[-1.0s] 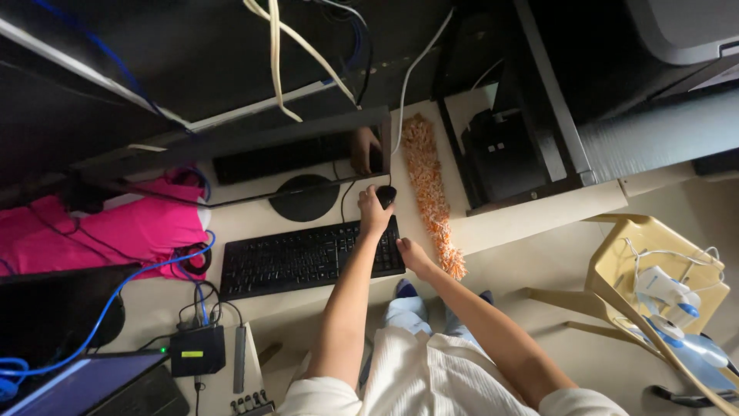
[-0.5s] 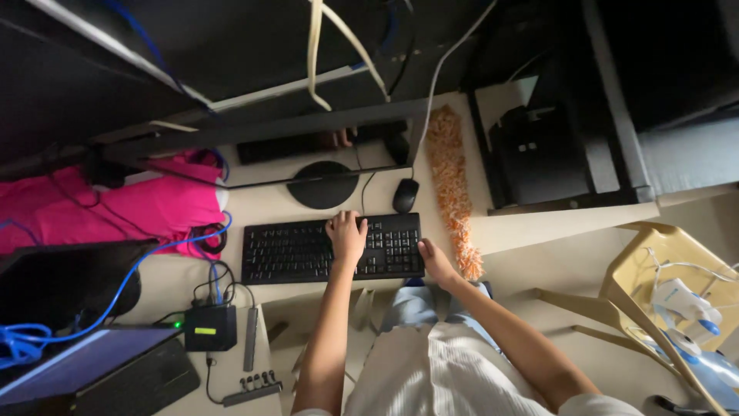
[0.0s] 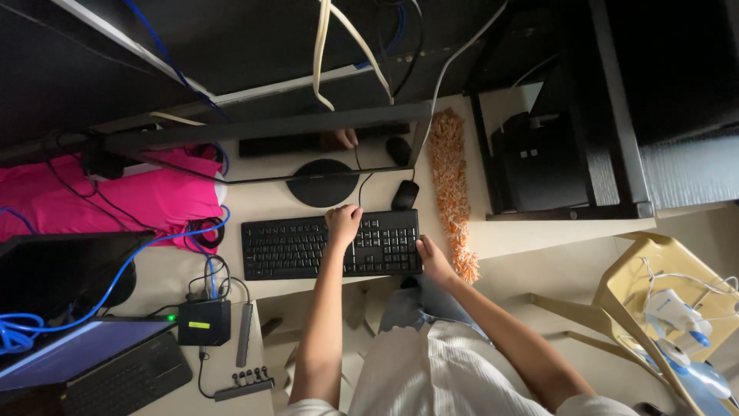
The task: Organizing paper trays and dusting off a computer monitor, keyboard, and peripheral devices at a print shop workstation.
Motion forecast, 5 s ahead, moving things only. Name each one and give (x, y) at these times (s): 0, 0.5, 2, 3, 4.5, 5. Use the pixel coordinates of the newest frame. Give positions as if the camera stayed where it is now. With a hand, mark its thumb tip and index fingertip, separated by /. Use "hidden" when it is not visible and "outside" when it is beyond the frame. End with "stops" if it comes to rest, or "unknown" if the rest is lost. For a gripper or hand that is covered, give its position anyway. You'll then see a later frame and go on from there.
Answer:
black keyboard: (330, 246) (323, 255) (302, 254) stops
black computer mouse: (405, 195) (395, 206) (367, 204) (367, 204) (367, 204) (350, 202)
orange fluffy duster: (451, 195) (451, 195) (423, 175) (406, 159) (382, 192) (412, 194)
left hand: (362, 209)/(358, 212) (400, 229)/(397, 210) (439, 185)/(429, 156) (433, 174)/(390, 152) (408, 156)/(378, 143) (358, 207)/(343, 193)
right hand: (416, 242)/(414, 239) (406, 248)/(409, 247) (421, 234)/(418, 215) (426, 229)/(426, 211) (406, 234)/(405, 220) (420, 236)/(423, 218)

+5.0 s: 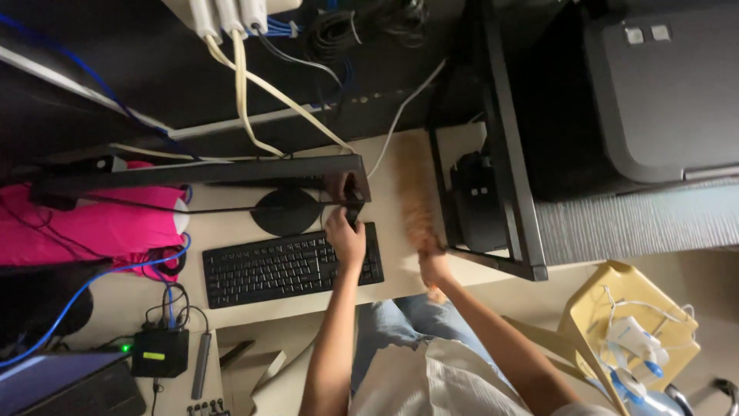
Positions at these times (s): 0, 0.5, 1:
black computer mouse: (352, 216) (366, 206) (386, 190)
left hand: (360, 220)/(345, 207) (378, 212)/(354, 201) (401, 189)/(380, 186)
right hand: (422, 247)/(425, 230) (428, 258)/(428, 248) (439, 274)/(438, 250)

